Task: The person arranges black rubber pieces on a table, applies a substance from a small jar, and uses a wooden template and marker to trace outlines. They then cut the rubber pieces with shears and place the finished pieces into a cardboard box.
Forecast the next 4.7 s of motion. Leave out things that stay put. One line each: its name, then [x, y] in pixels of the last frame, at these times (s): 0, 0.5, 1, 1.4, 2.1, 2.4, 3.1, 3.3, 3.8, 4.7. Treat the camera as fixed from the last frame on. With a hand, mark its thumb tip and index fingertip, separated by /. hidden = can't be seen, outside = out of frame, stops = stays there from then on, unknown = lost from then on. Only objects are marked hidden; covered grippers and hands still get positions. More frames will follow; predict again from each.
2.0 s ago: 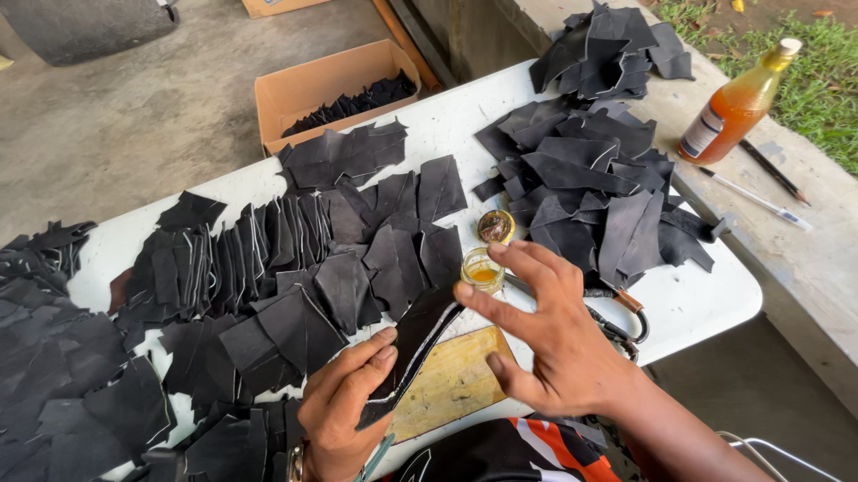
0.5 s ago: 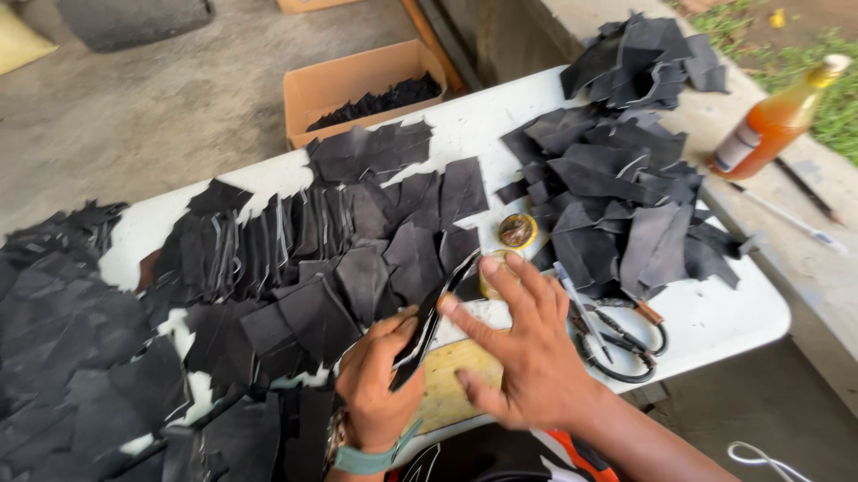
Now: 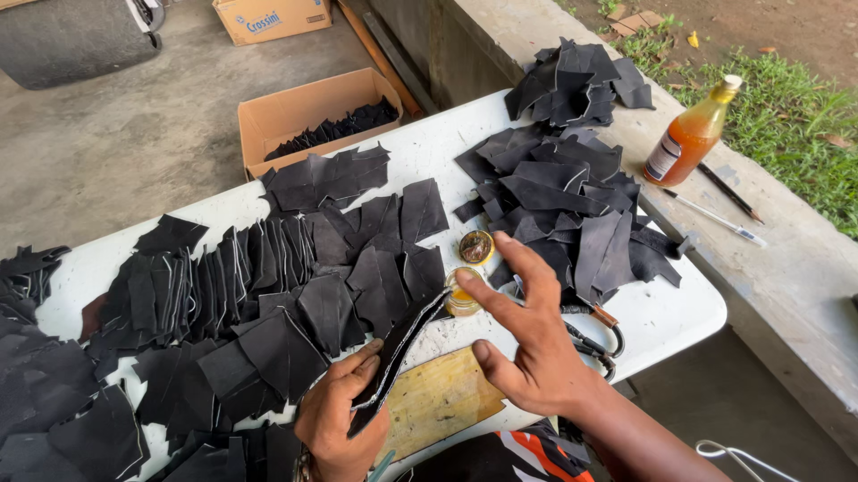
stack of black rubber pieces: [399, 345] [401, 353] [403, 352] [404, 347] [374, 335] [154, 348] [107, 374] [195, 324] [227, 387] [330, 405]
left hand: [378, 358]/[369, 363] [375, 354]/[361, 360] [377, 352]/[365, 357] [380, 350]/[374, 352] [363, 326]/[355, 321] [138, 327]/[109, 327] [81, 361]/[59, 328] [165, 313]/[169, 289] [227, 370]/[241, 319] [361, 380]/[359, 342]
right hand: [476, 344]/[462, 280] [480, 351]/[474, 296] [472, 346]/[464, 289] [464, 351]/[451, 290] [498, 325]/[542, 229] [551, 390]/[600, 283] [548, 285]/[635, 209] [544, 282]/[630, 207] [527, 300]/[569, 226] [514, 259]/[498, 195]

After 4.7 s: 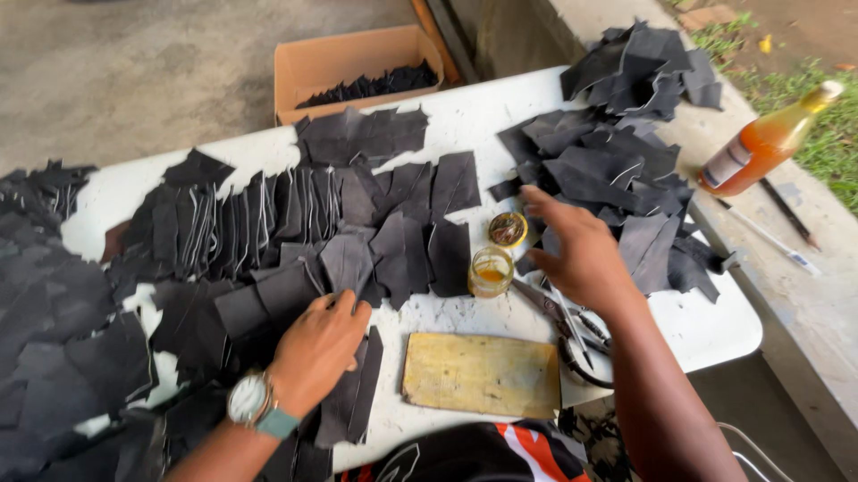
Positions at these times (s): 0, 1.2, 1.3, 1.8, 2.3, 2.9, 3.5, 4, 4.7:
small glass jar of yellow glue: [489, 272] [473, 384] [472, 393] [430, 342] [405, 367] [452, 327] [633, 263] [642, 262] [489, 197]
yellow jar lid: [507, 229] [489, 346] [490, 360] [436, 306] [409, 333] [475, 307] [666, 251] [674, 260] [493, 186]
stack of black rubber pieces: [328, 382] [284, 393] stops
yellowish wooden template board: [483, 375] [483, 375] [483, 375] [483, 375] [483, 375] [483, 375] [483, 375] [483, 375] [456, 356]
heap of black rubber scraps: [610, 187] [610, 187] [610, 187] [610, 187] [610, 187] [610, 187] [593, 188] [595, 195] [615, 231]
left hand: [358, 358]/[362, 320] [460, 376]/[494, 350] [461, 381]/[502, 364] [447, 341]/[430, 295] [391, 377]/[391, 297] [466, 341]/[418, 272] [520, 265]/[551, 209] [554, 266]/[576, 221] [482, 403]/[474, 328]
right hand: [534, 259]/[531, 190] [514, 388]/[478, 291] [513, 403]/[471, 303] [453, 323]/[439, 290] [431, 363]/[422, 331] [461, 378]/[493, 256] [629, 265]/[706, 227] [639, 270]/[723, 244] [477, 215]/[503, 143]

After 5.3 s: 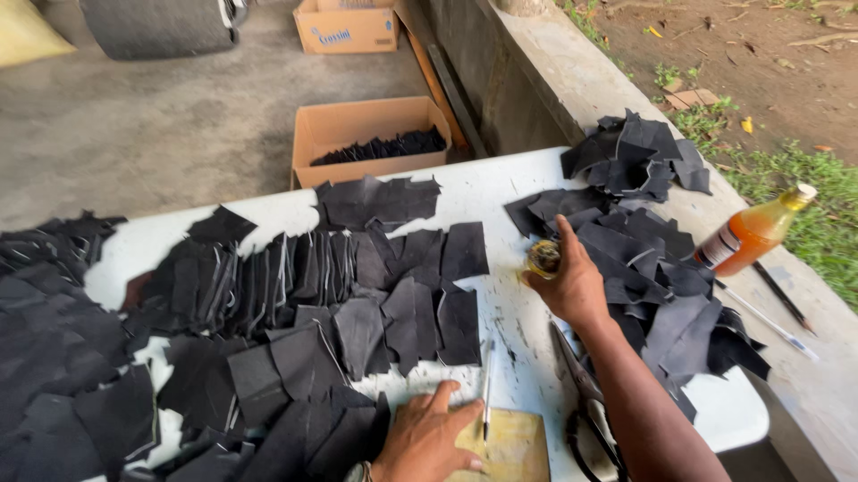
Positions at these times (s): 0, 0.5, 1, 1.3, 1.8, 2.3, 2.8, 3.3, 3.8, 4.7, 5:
yellowish wooden template board: [489, 446] outside stops
left hand: [476, 471]/[477, 406] [523, 376]/[504, 327] [447, 348]/[411, 246] [469, 352]/[443, 285] [398, 329]/[367, 233] [450, 322]/[413, 277] [287, 348]/[319, 251] [399, 299]/[361, 256] [395, 310]/[414, 262] [429, 326]/[416, 281] [374, 301]/[377, 260]
right hand: [522, 280]/[562, 215] [487, 388]/[474, 361] [499, 430]/[447, 325] [446, 469]/[436, 446] [489, 469]/[444, 352] [451, 396]/[437, 333] [424, 432]/[392, 384] [426, 462]/[416, 378] [435, 454]/[442, 345] [446, 343]/[433, 329] [449, 407]/[425, 340]

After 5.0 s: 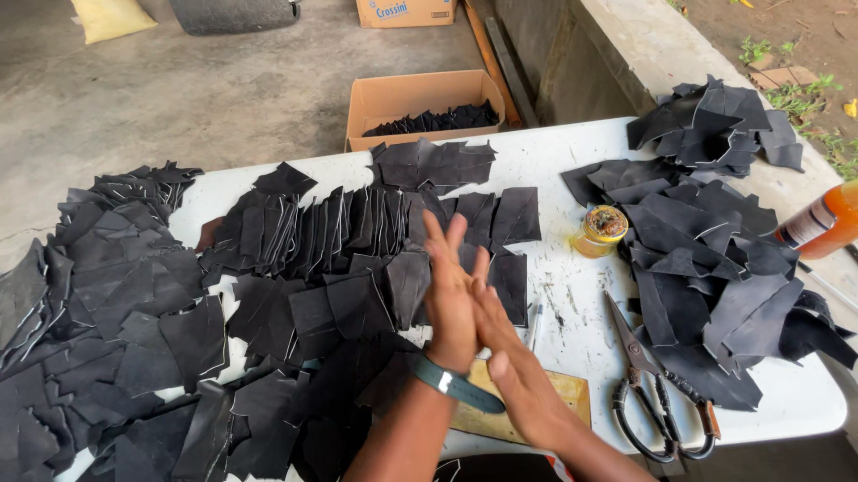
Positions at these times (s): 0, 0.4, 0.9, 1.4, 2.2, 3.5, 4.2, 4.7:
stack of black rubber pieces: [342, 386] [342, 386] [342, 386] [342, 386] [342, 386] [369, 387] [335, 300] [342, 239]
left hand: [429, 253]/[432, 222] [465, 254]/[444, 221] [436, 269]/[462, 238] [408, 241]/[412, 217] [337, 260]/[332, 240] [382, 384]/[380, 342] [316, 292]/[322, 262] [333, 228]/[325, 202]
right hand: [496, 352]/[474, 296] [498, 368]/[473, 317] [473, 306]/[464, 281] [456, 386]/[447, 321] [511, 278]/[517, 228] [405, 384]/[364, 300] [451, 276]/[376, 294] [416, 350]/[410, 330]

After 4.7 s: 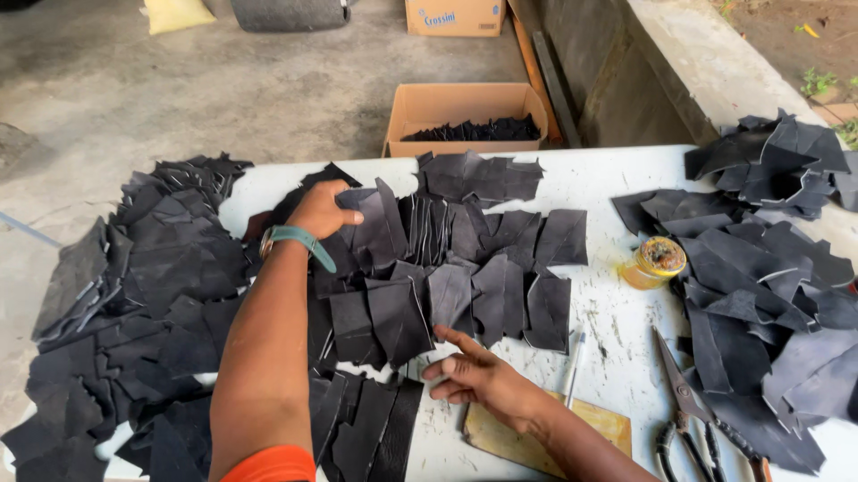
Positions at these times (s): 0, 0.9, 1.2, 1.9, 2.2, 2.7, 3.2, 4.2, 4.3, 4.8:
stack of black rubber pieces: [369, 230] [352, 219] stops
left hand: [360, 218]/[352, 191] [333, 308]/[329, 288] [345, 399]/[350, 358] [328, 411]/[296, 359] [327, 404]/[293, 356] [324, 395]/[292, 357] [330, 400]/[296, 359] [310, 395]/[285, 364] [319, 400]/[288, 365] [330, 409]/[300, 363]
right hand: [444, 352]/[436, 328] [472, 325]/[476, 260] [435, 372]/[433, 298] [366, 398]/[368, 318] [365, 404]/[361, 330] [382, 405]/[370, 331] [393, 412]/[380, 337] [413, 415]/[381, 343] [412, 415]/[381, 344] [396, 414]/[374, 337]

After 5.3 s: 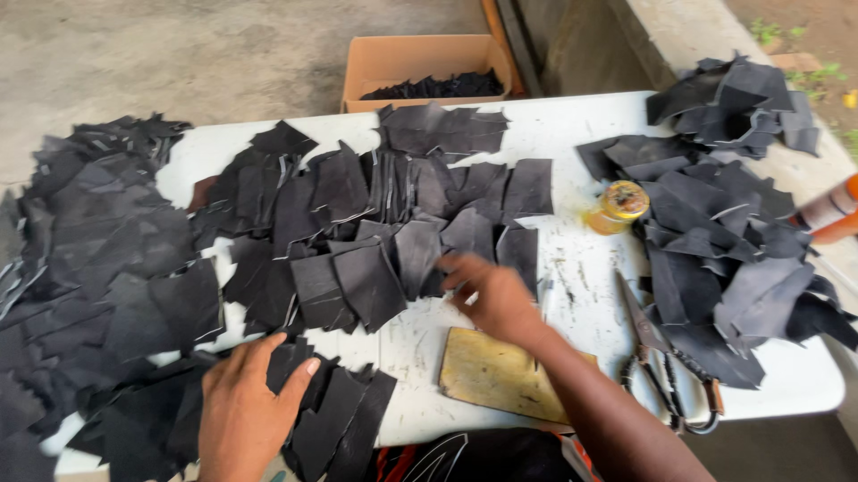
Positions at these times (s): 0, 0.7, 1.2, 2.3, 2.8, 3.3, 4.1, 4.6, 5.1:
bunch of black rubber pieces: [516, 254] [511, 257] [511, 247] [550, 176] [314, 157] [302, 190] [305, 182] stops
bunch of black and gray rubber pieces: [418, 254] [463, 258] [465, 255] [474, 237] [477, 244] [479, 251] [461, 251] [502, 211] [494, 273]
left hand: [315, 361]/[281, 334] [455, 244]/[458, 215] [467, 240]/[464, 208] [471, 224]/[459, 191] [326, 186]/[291, 151] [307, 203]/[263, 193] [459, 309]/[447, 248] [458, 304]/[441, 260] [467, 281]/[459, 241]
right hand: [452, 300]/[438, 262] [514, 254]/[518, 197] [520, 242]/[523, 194] [582, 181]/[611, 116] [355, 142]/[383, 85] [484, 224]/[484, 196] [458, 246]/[483, 218] [515, 221]/[538, 174] [520, 271]/[544, 211]

